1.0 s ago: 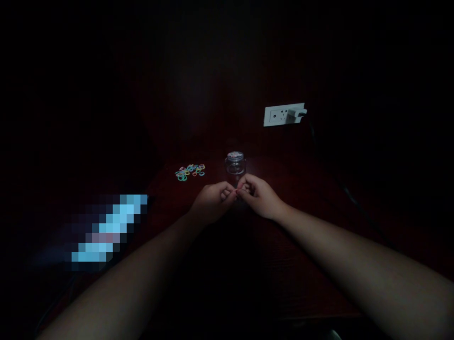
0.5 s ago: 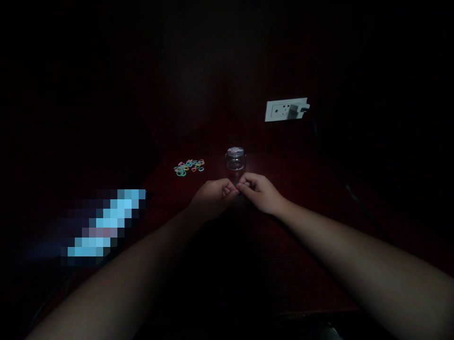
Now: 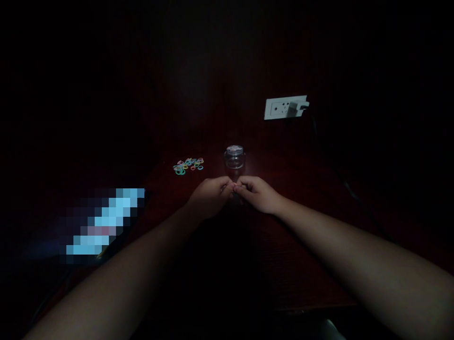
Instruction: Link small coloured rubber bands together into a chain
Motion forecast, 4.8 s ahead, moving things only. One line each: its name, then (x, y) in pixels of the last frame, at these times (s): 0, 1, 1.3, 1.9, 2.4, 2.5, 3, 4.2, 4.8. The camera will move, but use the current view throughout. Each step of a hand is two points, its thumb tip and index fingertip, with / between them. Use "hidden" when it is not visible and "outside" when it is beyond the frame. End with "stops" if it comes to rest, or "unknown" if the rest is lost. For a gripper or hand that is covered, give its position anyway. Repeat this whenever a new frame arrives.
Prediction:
left hand: (235, 185)/(232, 195) (234, 186)/(234, 198) (236, 190)/(233, 197) (233, 185)/(235, 181) stops
right hand: (233, 189)/(238, 196) (236, 186)/(239, 188) (238, 187)/(242, 185) (235, 189)/(237, 188) (235, 188)/(234, 188) (235, 187)/(234, 187) (234, 186)/(236, 188) (240, 180)/(240, 185) (238, 184)/(239, 182)

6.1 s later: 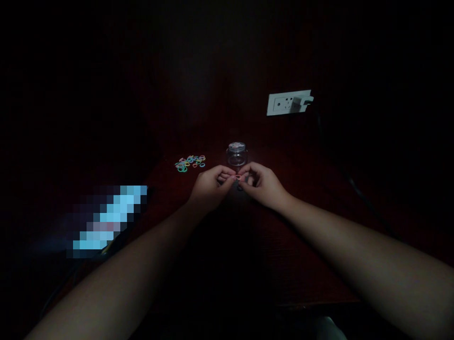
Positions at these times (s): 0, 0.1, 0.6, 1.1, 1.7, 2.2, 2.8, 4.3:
left hand: (236, 179)/(236, 177) (236, 180)/(237, 177) (237, 182)/(237, 176) (236, 181)/(237, 178) (238, 183)/(236, 181) (240, 187)/(238, 186) (240, 185)/(237, 186) (237, 183)/(235, 183)

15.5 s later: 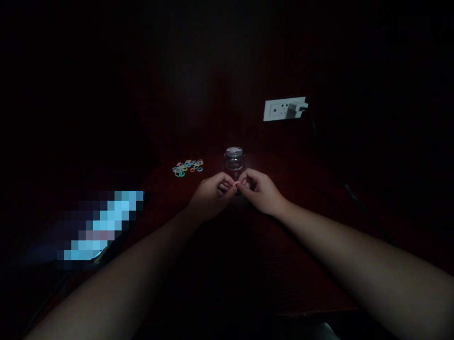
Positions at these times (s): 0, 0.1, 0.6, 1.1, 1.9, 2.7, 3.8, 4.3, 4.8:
small pink rubber band: (236, 184) (236, 184) (232, 187) (233, 189) (237, 190) (236, 200) (235, 187) stops
left hand: (237, 189)/(235, 188) (236, 188)/(234, 188) (229, 186)/(230, 187) (228, 186)/(229, 186) (229, 190)/(229, 195) (230, 198)/(222, 204) (235, 191)/(234, 188) (235, 190)/(234, 191) (238, 195)/(235, 181)
right hand: (237, 187)/(239, 186) (236, 187)/(239, 188) (234, 192)/(236, 192) (233, 197)/(236, 196) (245, 191)/(244, 191) (244, 199)/(245, 200) (237, 186)/(240, 188) stops

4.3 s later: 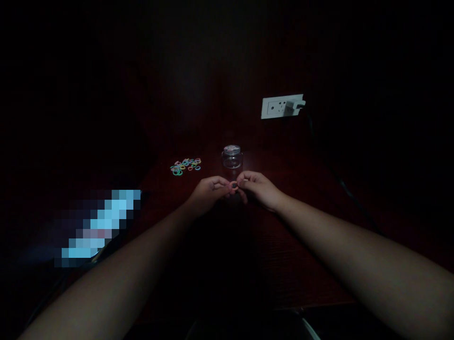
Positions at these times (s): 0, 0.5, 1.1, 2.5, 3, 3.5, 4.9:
left hand: (233, 188)/(232, 189) (236, 193)/(232, 180) (233, 188)/(233, 181) stops
right hand: (236, 182)/(238, 186) (236, 184)/(238, 188) (235, 182)/(238, 187) (232, 187)/(237, 187) (230, 192)/(237, 190) (231, 190)/(237, 188) (235, 190)/(236, 189)

